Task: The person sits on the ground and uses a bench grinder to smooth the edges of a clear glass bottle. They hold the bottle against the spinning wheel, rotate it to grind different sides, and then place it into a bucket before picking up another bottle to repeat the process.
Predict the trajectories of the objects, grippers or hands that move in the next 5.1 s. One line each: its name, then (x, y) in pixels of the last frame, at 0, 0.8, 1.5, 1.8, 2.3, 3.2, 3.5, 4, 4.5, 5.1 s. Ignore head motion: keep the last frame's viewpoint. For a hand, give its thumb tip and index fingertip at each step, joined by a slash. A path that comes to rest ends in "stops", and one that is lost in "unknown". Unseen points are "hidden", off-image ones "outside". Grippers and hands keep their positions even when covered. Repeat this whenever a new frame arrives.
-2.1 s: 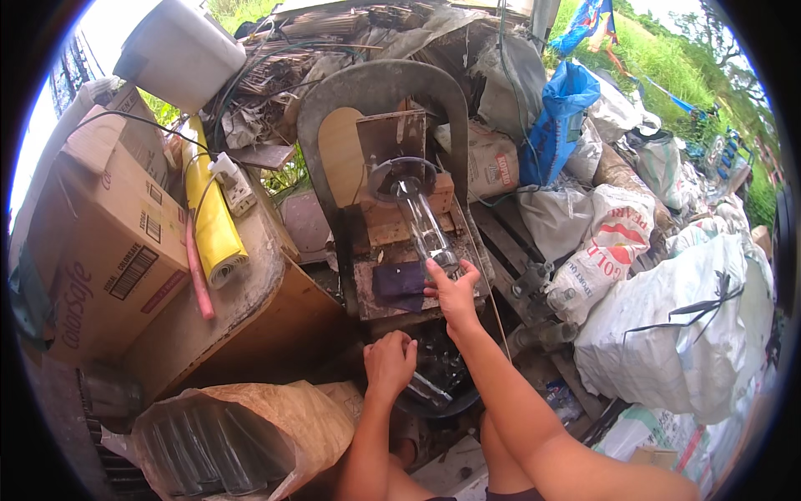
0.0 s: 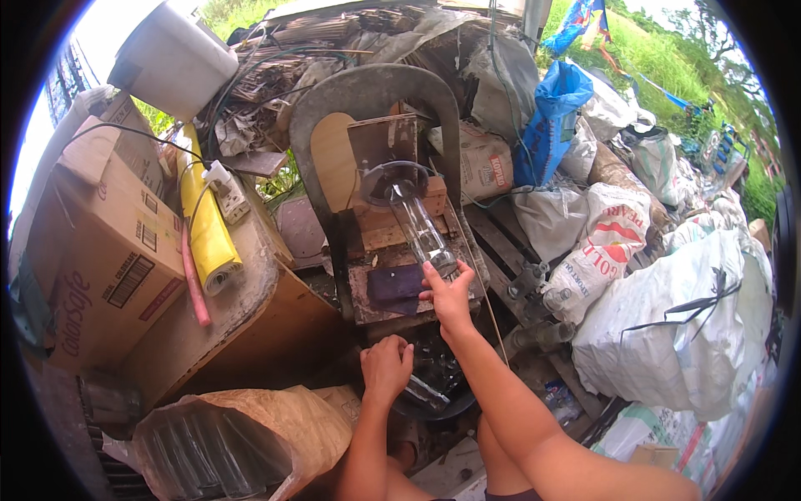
clear glass bottle: (422, 232) (423, 233) (419, 233) (420, 235) (422, 235) (422, 236) (424, 235) (419, 241) (414, 241) (432, 300)
right hand: (429, 260)/(449, 262) (424, 261)/(450, 259) (441, 255)/(437, 275) (418, 266)/(445, 263) (456, 253)/(429, 266) (452, 253)/(425, 270) (463, 253)/(422, 277) (451, 256)/(421, 275) (433, 258)/(426, 269) (460, 330)/(450, 333)

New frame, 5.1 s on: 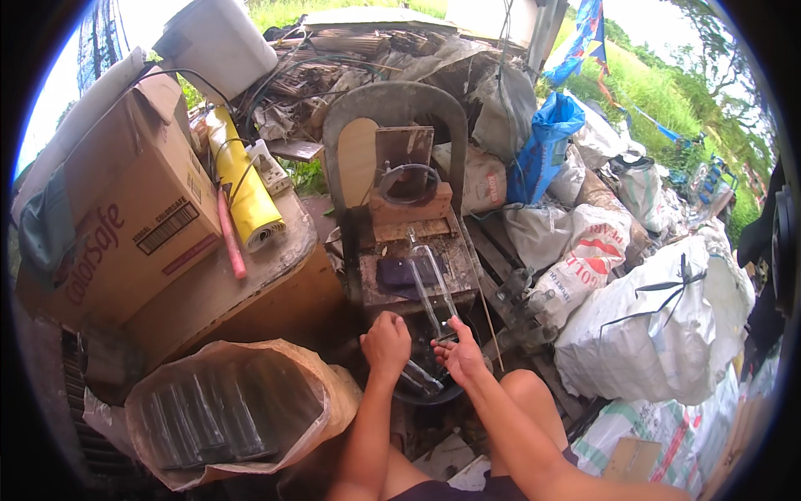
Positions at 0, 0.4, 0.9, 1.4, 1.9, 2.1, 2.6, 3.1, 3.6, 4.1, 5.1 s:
clear glass bottle: (432, 291) (434, 299) (433, 301) (444, 300) (442, 303) (456, 298) (596, 350) (579, 408) (550, 418) (548, 422) (549, 414)
clear glass bottle: hidden hidden hidden hidden hidden hidden hidden hidden (515, 409) (515, 409) (522, 392)
left hand: (399, 319)/(396, 321) (400, 319)/(397, 321) (452, 338)/(438, 310) (449, 352)/(455, 326) (447, 350)/(458, 327) (454, 352)/(453, 313) (410, 327)/(422, 308) (405, 330)/(415, 315) (388, 333)/(399, 320) (382, 344)/(390, 332) (410, 346)/(417, 331)
right hand: (457, 317)/(446, 322) (456, 326)/(450, 326) (442, 349)/(451, 321) (432, 342)/(456, 309) (428, 346)/(459, 315) (436, 337)/(462, 312) (568, 365)/(593, 341) (559, 415)/(577, 411) (530, 414)/(543, 424) (538, 411)/(545, 430) (509, 394)/(529, 386)

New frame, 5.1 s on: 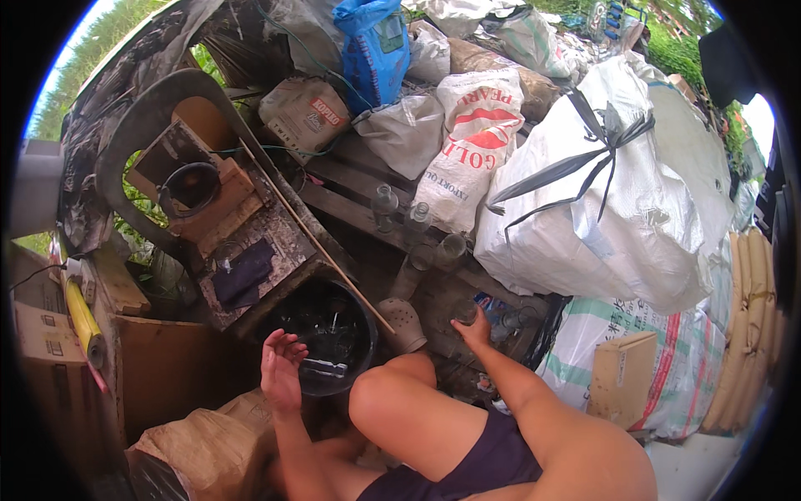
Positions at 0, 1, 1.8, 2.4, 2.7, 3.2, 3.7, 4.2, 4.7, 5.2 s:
clear glass bottle: (464, 314) (228, 290) (230, 297) (229, 303) (236, 308) (239, 306) (218, 316) (219, 316) (227, 306) (236, 303)
thin wooden stick: (325, 254) hidden (339, 237) (296, 188) (334, 278) (296, 267) (347, 293) (412, 332) (385, 231) (323, 212)
left hand: (272, 356)/(280, 331) (257, 334)/(252, 298) (249, 324)/(242, 301) (247, 327)/(240, 305) (253, 331)/(245, 309) (254, 327)/(245, 309) (236, 339)/(227, 317) (234, 337)/(227, 315) (244, 328)/(235, 308) (251, 326)/(243, 305)
right hand: (451, 321)/(472, 302) (254, 330)/(270, 273) (344, 241)/(354, 243) (381, 255)/(382, 256) (436, 324)/(438, 324) (383, 301)/(385, 301) (445, 313)/(451, 320) (433, 335)/(442, 332) (489, 299)/(490, 309) (353, 239)/(353, 235)

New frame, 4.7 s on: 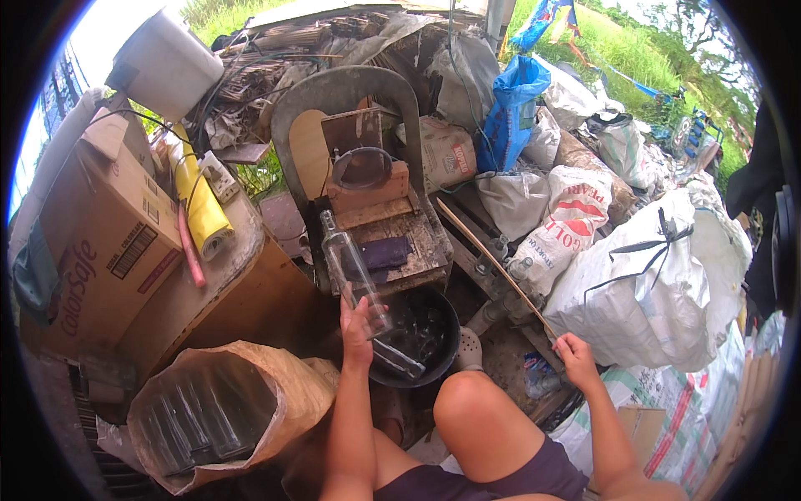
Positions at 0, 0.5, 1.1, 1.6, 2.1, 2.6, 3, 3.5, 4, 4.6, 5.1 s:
clear glass bottle: (352, 276) (363, 276) (382, 268) (378, 215) (383, 210) (378, 211) (381, 213) stops
thin wooden stick: (499, 268) (446, 238) (454, 264) stops
left hand: (362, 299)/(351, 282) (371, 300)/(360, 282) (385, 295)/(379, 276) (391, 297)/(392, 293) (385, 305)/(384, 305) stops
right hand: (559, 341)/(556, 350) (465, 268)/(464, 265) (390, 322)/(409, 282) (390, 245)/(405, 238) (384, 226)/(400, 223) (368, 247)/(403, 227) (382, 228)/(401, 232) (393, 228)/(406, 236) (385, 239)/(408, 236) (402, 231)/(411, 241) (407, 231)/(405, 247)

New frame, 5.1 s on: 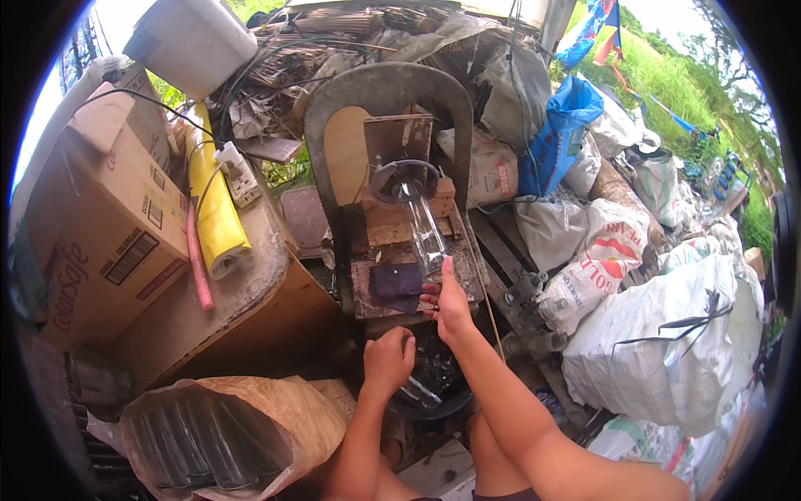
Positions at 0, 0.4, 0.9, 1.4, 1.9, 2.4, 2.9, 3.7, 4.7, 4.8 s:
right hand: (446, 258)/(439, 272) (441, 259)/(439, 270) (427, 264)/(443, 264) (435, 261)/(445, 264) (436, 261)/(447, 267) (441, 259)/(436, 272) (440, 259)/(459, 262) (451, 258)/(445, 271) (435, 259)/(418, 275) (426, 263)/(431, 272)

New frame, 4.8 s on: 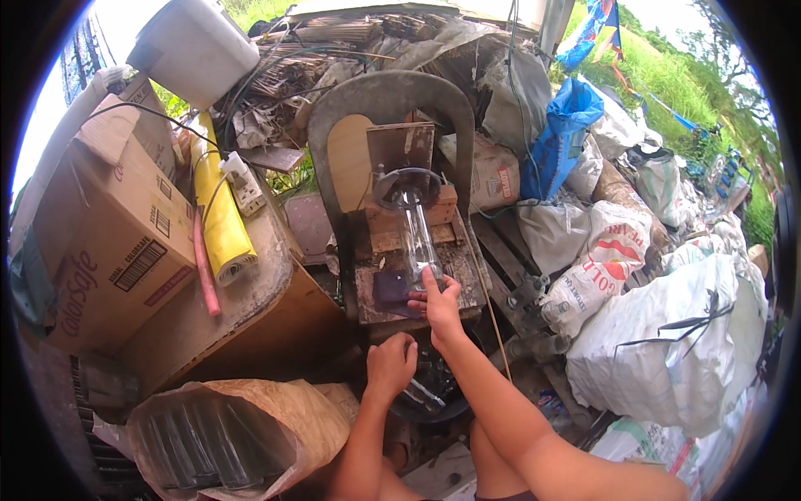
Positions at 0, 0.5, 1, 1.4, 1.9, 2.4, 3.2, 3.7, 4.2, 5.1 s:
right hand: (428, 268)/(434, 277) (443, 267)/(424, 282) (441, 268)/(434, 277) (437, 268)/(442, 277) (442, 267)/(437, 278) (432, 271)/(447, 272) (450, 265)/(427, 279) (427, 270)/(445, 271) (443, 265)/(436, 277) (437, 264)/(450, 268)

